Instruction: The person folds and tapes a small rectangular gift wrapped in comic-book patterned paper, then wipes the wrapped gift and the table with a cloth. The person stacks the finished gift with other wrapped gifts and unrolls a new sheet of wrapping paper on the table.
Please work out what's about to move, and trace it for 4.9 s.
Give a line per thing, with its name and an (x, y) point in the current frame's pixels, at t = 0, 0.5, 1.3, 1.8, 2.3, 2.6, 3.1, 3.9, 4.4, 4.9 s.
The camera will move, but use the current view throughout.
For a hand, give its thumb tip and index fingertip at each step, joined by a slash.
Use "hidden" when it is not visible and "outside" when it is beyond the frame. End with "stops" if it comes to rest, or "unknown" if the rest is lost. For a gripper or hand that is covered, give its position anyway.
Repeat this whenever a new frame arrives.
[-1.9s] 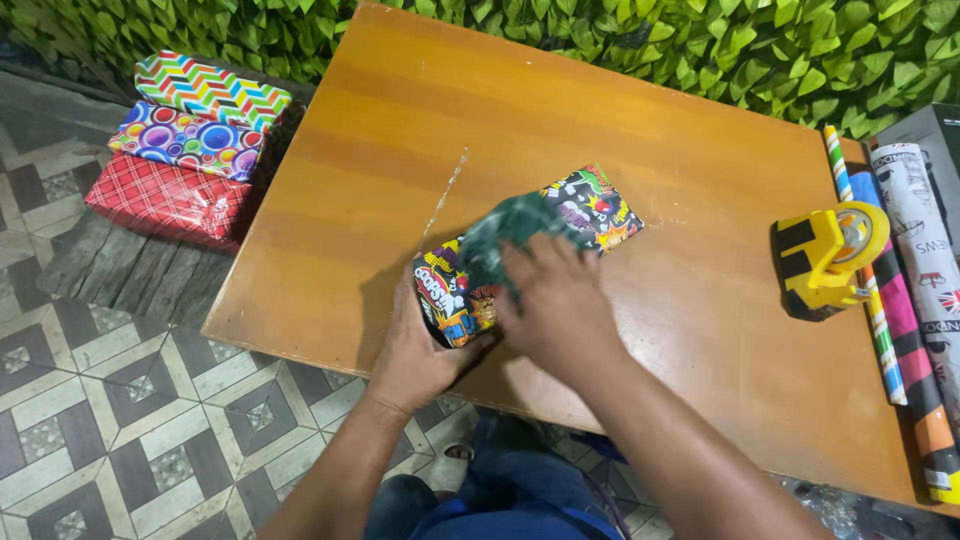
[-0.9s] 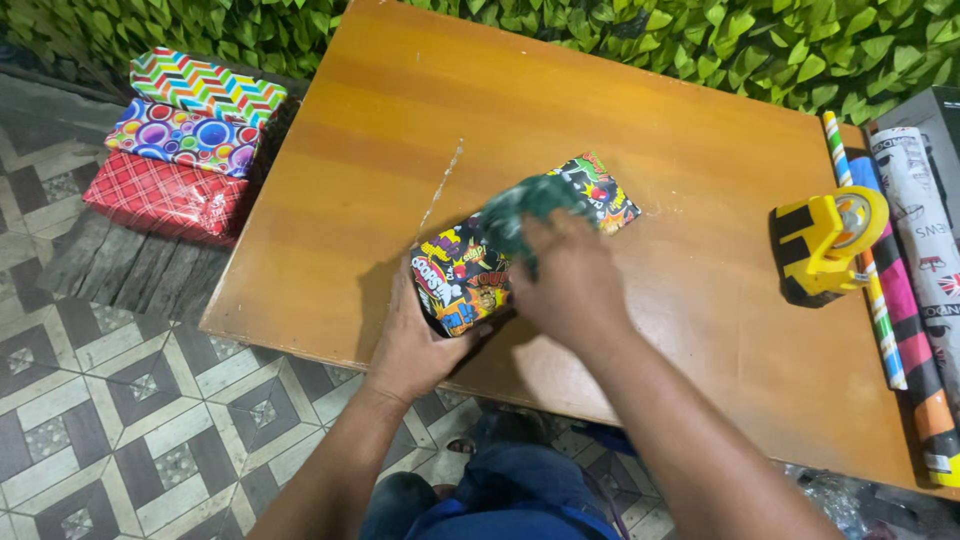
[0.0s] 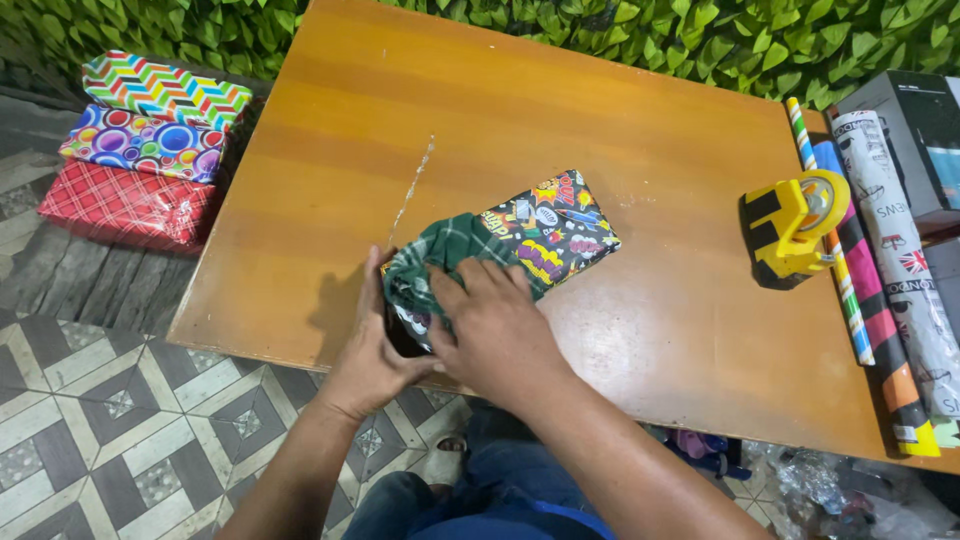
gift wrapped in comic-book paper: (507, 252) (504, 257) (493, 267) (471, 242) (477, 244) (483, 235) (461, 242) (386, 312) (286, 315) (101, 332)
green plaid cloth: (446, 262) (436, 275) (551, 237) (531, 188) (560, 169) (468, 224) (664, 239) (688, 285) stops
left hand: (452, 360)/(367, 244) (449, 349)/(386, 256) (452, 337)/(368, 257) (444, 345)/(359, 247) (446, 333)/(359, 255) (441, 334)/(358, 255) (439, 333)/(360, 273) (294, 378)/(310, 363) (143, 341)/(177, 359) outside
right hand: (444, 327)/(441, 279) (438, 339)/(437, 289) (542, 281)/(559, 238) (519, 239)/(529, 203) (538, 211)/(549, 171) (469, 283)/(463, 239) (674, 257)/(698, 232) (512, 285)/(508, 260) (357, 322)/(394, 327) (149, 358)/(180, 378)

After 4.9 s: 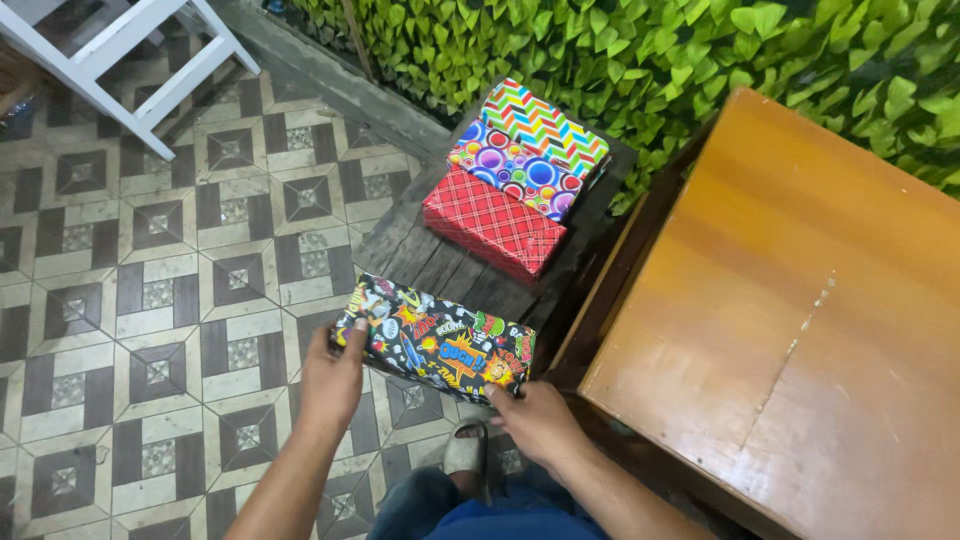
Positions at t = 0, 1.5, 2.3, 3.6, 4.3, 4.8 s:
gift wrapped in comic-book paper: (438, 341) (418, 251) stops
green plaid cloth: outside outside outside outside outside (940, 458)
left hand: (362, 326)/(343, 326) (472, 366)/(474, 355) (733, 391)/(710, 334) (706, 386)/(685, 329) (693, 386)/(673, 329) (706, 392)/(693, 334)
right hand: (486, 387)/(491, 407) (853, 533)/(866, 519) outside outside outside (903, 504)/(917, 464)

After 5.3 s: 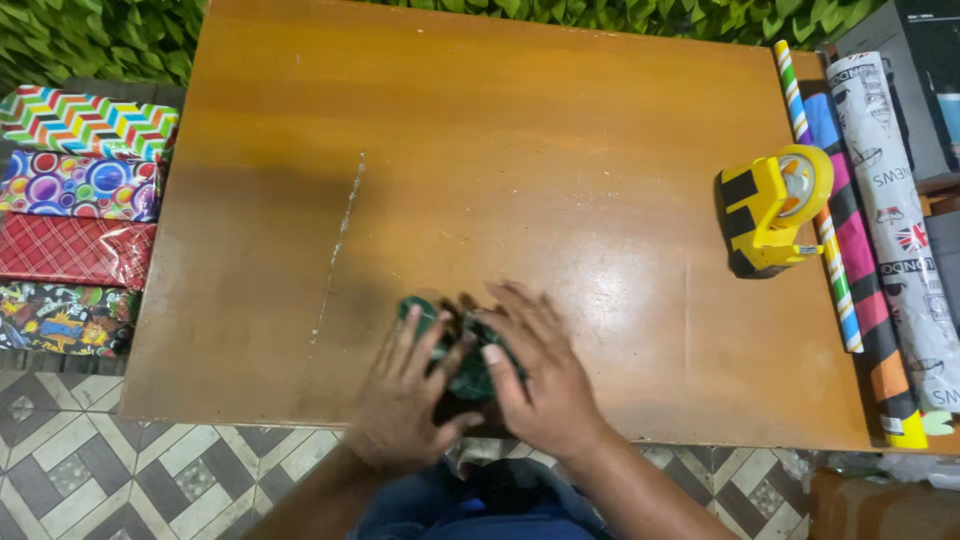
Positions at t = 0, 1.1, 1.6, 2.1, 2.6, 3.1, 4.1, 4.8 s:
green plaid cloth: (462, 353) (459, 252) (676, 64) (297, 281) (632, 301) (808, 310) (813, 349) (813, 349)
pink, blue and orange black-striped paper roll: (861, 267) (861, 267) (861, 267) (861, 267) (861, 267) (861, 267) (859, 246) (874, 223)
left hand: (469, 408)/(464, 340) (356, 327)/(310, 274) (359, 337)/(309, 291) (318, 337)/(247, 300) (362, 331)/(312, 291) (375, 320)/(334, 276) stops
right hand: (492, 356)/(484, 313) (451, 346)/(444, 286) (626, 110)/(628, 62) (368, 331)/(312, 313) (637, 374)/(627, 348) (768, 354)/(780, 330) (862, 370)/(878, 379) (901, 378)/(926, 357)

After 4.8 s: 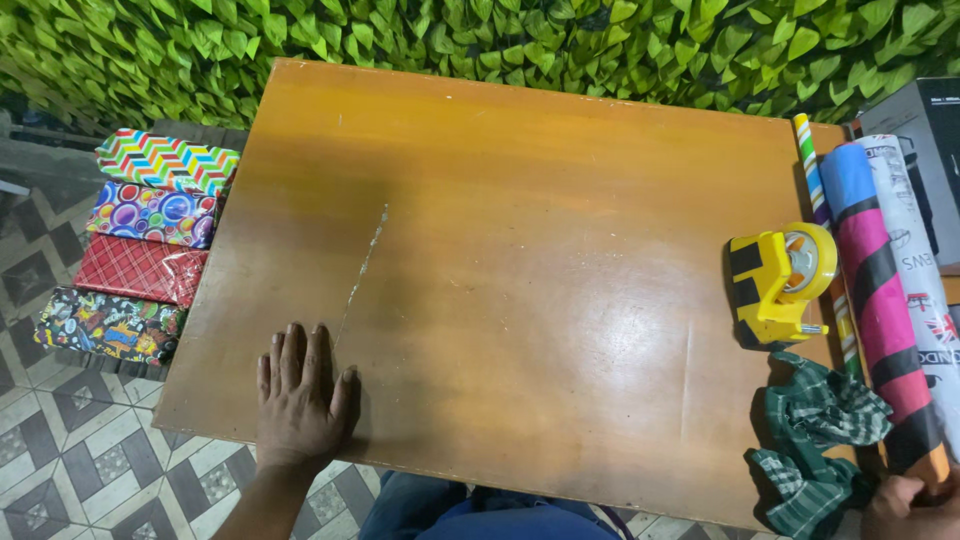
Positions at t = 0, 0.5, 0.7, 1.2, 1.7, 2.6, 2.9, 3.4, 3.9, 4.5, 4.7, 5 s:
pink, blue and orange black-striped paper roll: (885, 307) (848, 303) (843, 308) (844, 328) stops
light green patterned wrapping paper: outside outside outside outside (916, 302) (933, 284) (796, 291) (498, 307) (440, 312) (358, 340) (336, 349) (361, 340)
left hand: (349, 373)/(314, 327) (349, 374)/(312, 327) (350, 374)/(313, 327) (351, 373)/(314, 326) (354, 373)/(316, 327) (353, 374)/(316, 327) (350, 375)/(313, 327) (345, 377)/(309, 328) (340, 379)/(304, 332) (348, 394)/(320, 339) (425, 442)/(436, 387) (432, 427)/(431, 389)
right hand: (925, 480)/(955, 459) (880, 462)/(894, 448) (875, 456)/(894, 449) (899, 462)/(927, 458) (902, 465)/(937, 462) (869, 469)/(919, 466) (870, 462)/(939, 460) (563, 414)/(588, 369) (521, 394)/(552, 372) (459, 409)/(476, 371) (457, 414)/(463, 375) (455, 415)/(476, 376)

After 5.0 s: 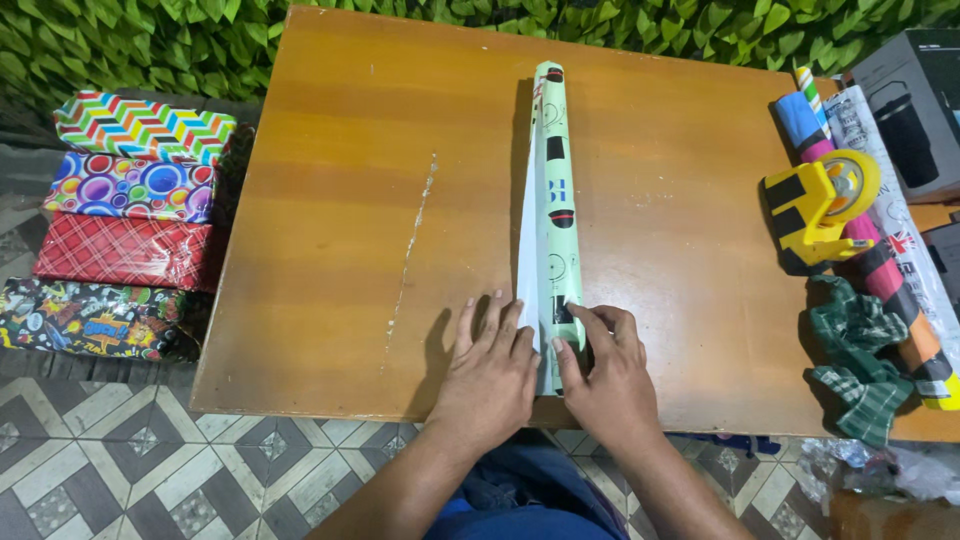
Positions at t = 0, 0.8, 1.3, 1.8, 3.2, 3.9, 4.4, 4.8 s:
light green patterned wrapping paper: (552, 229) (562, 246) (580, 249) (579, 249) (549, 261) (526, 260) stops
left hand: (532, 366)/(522, 331) (501, 385)/(484, 341) (477, 386)/(471, 343) (455, 385)/(442, 339) (363, 392)/(351, 351) (322, 393)/(311, 350) stops
right hand: (559, 347)/(575, 308) (640, 334)/(659, 288) (687, 325)/(706, 287) (720, 317)/(744, 307) (750, 331)/(771, 320) (744, 336)/(755, 315) (717, 324)/(751, 320) (702, 315)/(747, 316)

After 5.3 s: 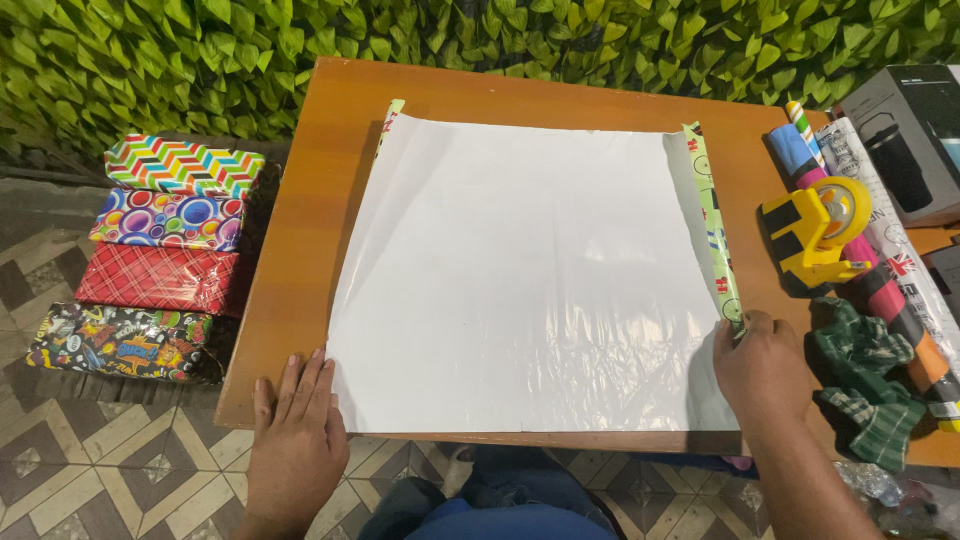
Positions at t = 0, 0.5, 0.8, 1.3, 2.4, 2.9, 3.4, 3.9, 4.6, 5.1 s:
left hand: (331, 406)/(325, 366) (329, 406)/(323, 363) (330, 407)/(324, 364) (329, 406)/(322, 364) (345, 401)/(325, 360) (527, 371)/(532, 322) (707, 339)/(694, 299) (698, 334)/(699, 314) (707, 337)/(707, 339) (712, 340)/(706, 341)
right hand: (723, 323)/(750, 323) (731, 332)/(752, 315) (738, 359)/(723, 314) (736, 368)/(730, 314) (731, 359)/(740, 311) (747, 356)/(762, 320) (732, 363)/(747, 333) (724, 366)/(731, 335) (736, 333)/(722, 338) (730, 336)/(716, 340)

